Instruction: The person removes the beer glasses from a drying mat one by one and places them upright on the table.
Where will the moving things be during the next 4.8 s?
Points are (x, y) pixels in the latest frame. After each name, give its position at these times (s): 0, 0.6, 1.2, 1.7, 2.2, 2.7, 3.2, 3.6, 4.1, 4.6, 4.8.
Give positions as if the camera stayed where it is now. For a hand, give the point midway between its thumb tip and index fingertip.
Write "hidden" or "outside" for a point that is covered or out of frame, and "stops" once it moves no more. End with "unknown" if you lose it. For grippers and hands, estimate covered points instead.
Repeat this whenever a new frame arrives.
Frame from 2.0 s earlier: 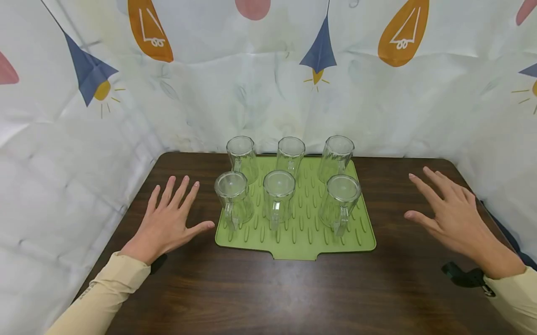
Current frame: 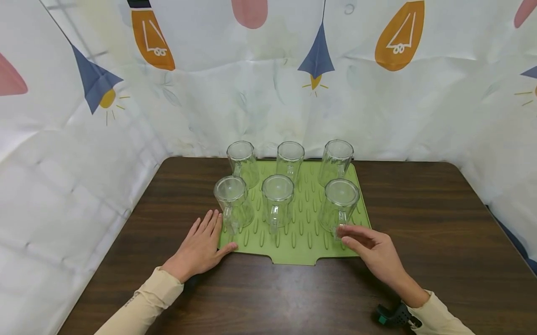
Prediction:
clear glass beer mug: (338, 207) (338, 207) (339, 207) (343, 206) (353, 199) (358, 188) (369, 175) (377, 168) (381, 171) (377, 181) (373, 185)
right hand: (337, 237) (332, 236) (333, 237) (338, 235) (350, 228) (362, 220) (373, 207) (379, 202) (383, 206) (380, 217) (375, 223)

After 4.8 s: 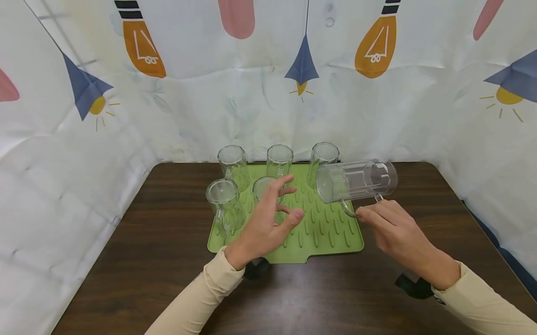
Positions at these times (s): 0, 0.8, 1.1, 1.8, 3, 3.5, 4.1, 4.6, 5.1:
clear glass beer mug: (357, 181) (349, 193) (347, 195) (343, 199) (344, 196) (345, 194) (345, 190) (347, 191) (349, 190)
left hand: (292, 193) (309, 199) (311, 201) (315, 205) (313, 201) (314, 199) (314, 195) stops
right hand: (359, 217) (346, 231) (345, 233) (342, 237) (376, 209) (376, 215) (355, 224) (360, 223) (362, 223)

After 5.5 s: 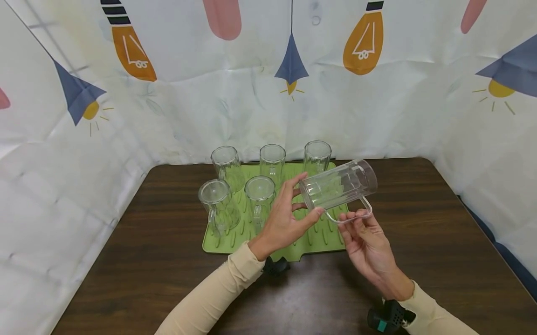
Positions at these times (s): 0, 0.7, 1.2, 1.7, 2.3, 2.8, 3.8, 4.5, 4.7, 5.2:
clear glass beer mug: (340, 186) (354, 182) (365, 173) (376, 158) (387, 138) (381, 136) (363, 146) (356, 155) (355, 156) (353, 158)
left hand: (308, 192) (301, 189) (285, 188) (260, 185) (223, 186) (194, 192) unknown
right hand: (354, 219) (371, 210) (384, 199) (393, 184) (399, 165) (392, 160) (369, 168) (360, 175) stops

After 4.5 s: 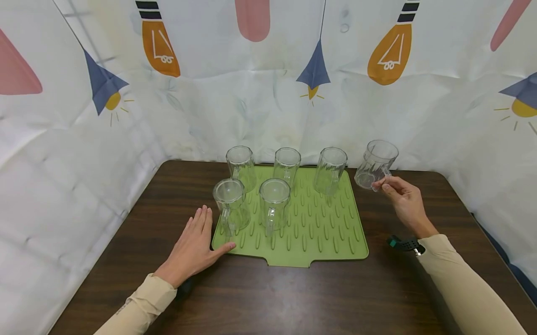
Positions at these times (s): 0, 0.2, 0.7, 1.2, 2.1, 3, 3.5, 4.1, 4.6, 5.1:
right hand: (375, 185) (373, 184) (370, 184) (372, 186) (394, 178) (367, 185) (338, 200) (303, 217) (279, 226) (265, 230)

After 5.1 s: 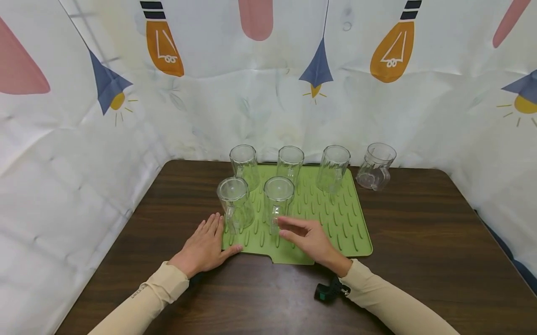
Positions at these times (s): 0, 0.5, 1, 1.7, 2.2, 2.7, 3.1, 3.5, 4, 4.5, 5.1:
clear glass beer mug: (279, 203) (279, 203) (279, 203) (283, 204) (291, 199) (301, 190) (312, 178) (318, 172) (330, 166) (344, 168) (342, 186)
right hand: (270, 228) (259, 229) (258, 230) (268, 231) (280, 228) (295, 219) (309, 209) (319, 204) (340, 195) (354, 198) (346, 218)

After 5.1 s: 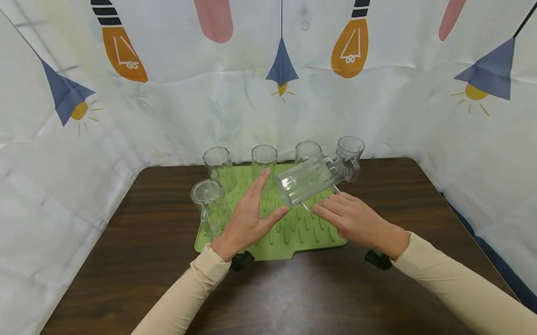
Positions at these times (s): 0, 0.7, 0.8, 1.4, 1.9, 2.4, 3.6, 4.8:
clear glass beer mug: (310, 181) (309, 189) (309, 189) (310, 188) (308, 184) (310, 183) (315, 182) (324, 173)
left hand: (271, 188) (284, 200) (285, 201) (284, 198) (281, 195) (282, 194) (288, 192) (280, 184)
right hand: (314, 211) (312, 223) (312, 223) (313, 216) (333, 197) (336, 204) (327, 206) (340, 197)

